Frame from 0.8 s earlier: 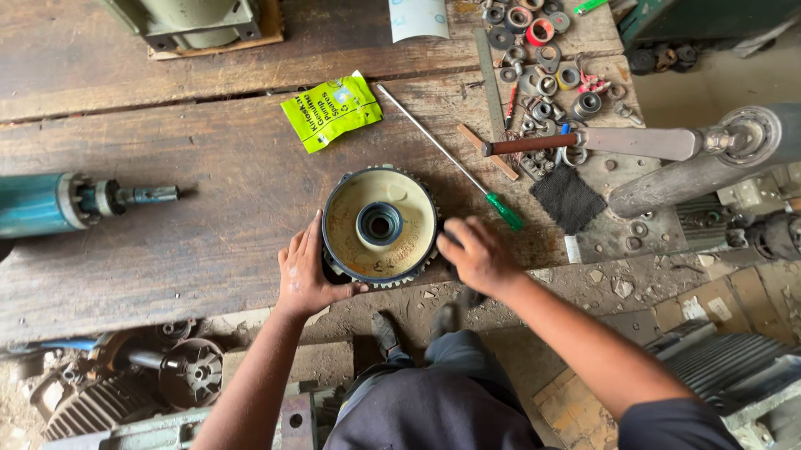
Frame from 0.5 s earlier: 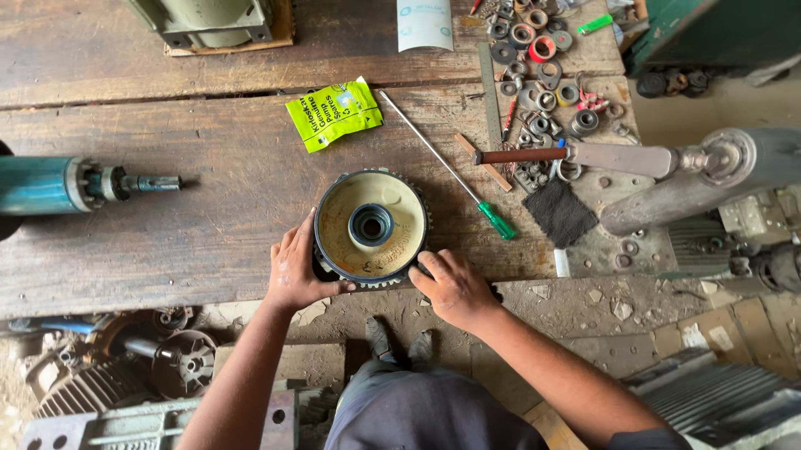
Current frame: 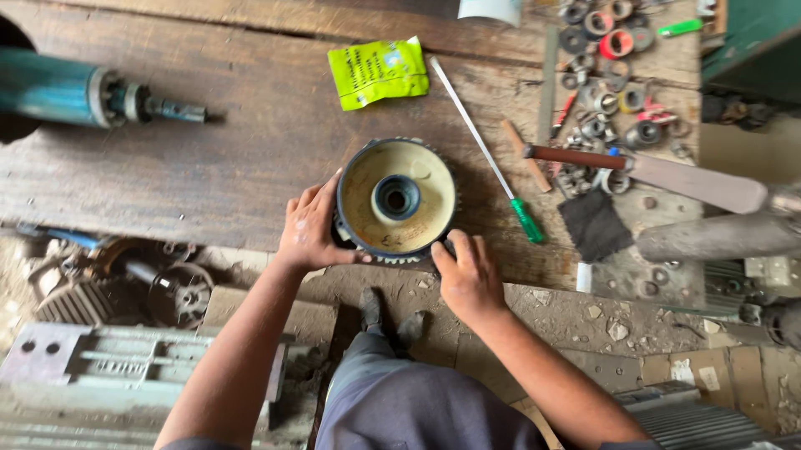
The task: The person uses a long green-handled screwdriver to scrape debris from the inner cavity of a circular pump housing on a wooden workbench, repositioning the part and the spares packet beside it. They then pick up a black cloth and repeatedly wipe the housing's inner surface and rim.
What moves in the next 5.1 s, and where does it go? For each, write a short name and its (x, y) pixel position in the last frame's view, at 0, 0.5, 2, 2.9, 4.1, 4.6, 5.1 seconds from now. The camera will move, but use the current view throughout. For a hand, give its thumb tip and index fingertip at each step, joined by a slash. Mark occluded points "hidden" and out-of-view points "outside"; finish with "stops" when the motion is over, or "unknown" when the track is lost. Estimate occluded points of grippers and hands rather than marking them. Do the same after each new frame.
black wiping cloth: (447, 250) (444, 283) (401, 285) (435, 277) (509, 298) (463, 238) (457, 234)
left hand: (373, 262)/(337, 168) (372, 262)/(337, 167) (373, 262)/(340, 180) (367, 282)/(367, 239) (391, 283)/(395, 231) (371, 260)/(341, 164) (374, 260)/(345, 170)
right hand: (445, 261)/(433, 245) (463, 248)/(456, 240) (413, 277)/(407, 267) (456, 264)/(460, 246) (527, 307)/(540, 284) (460, 190)/(477, 178) (457, 206)/(470, 206)

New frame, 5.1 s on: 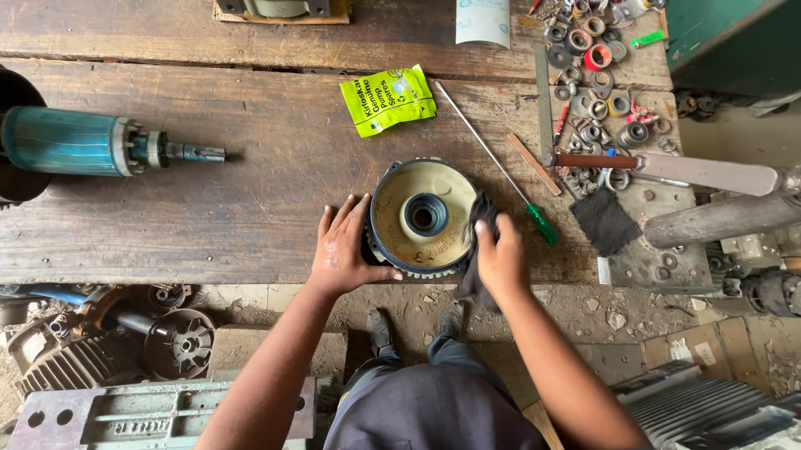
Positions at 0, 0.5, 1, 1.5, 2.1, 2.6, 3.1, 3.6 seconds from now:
black wiping cloth: (478, 244) (457, 165) (444, 146) (441, 158) (450, 167) (450, 167) (431, 157) (474, 163)
left hand: (403, 278)/(365, 195) (392, 267)/(368, 190) (378, 252)/(376, 171) (376, 251)/(374, 179) (380, 261)/(372, 193) (402, 276)/(366, 219) stops
right hand: (476, 217)/(487, 216) (449, 170)/(457, 150) (395, 165)/(383, 162) (403, 168)/(396, 160) (454, 182)/(466, 175) (441, 176)/(458, 169) (404, 177)/(399, 162) (449, 178)/(463, 165)

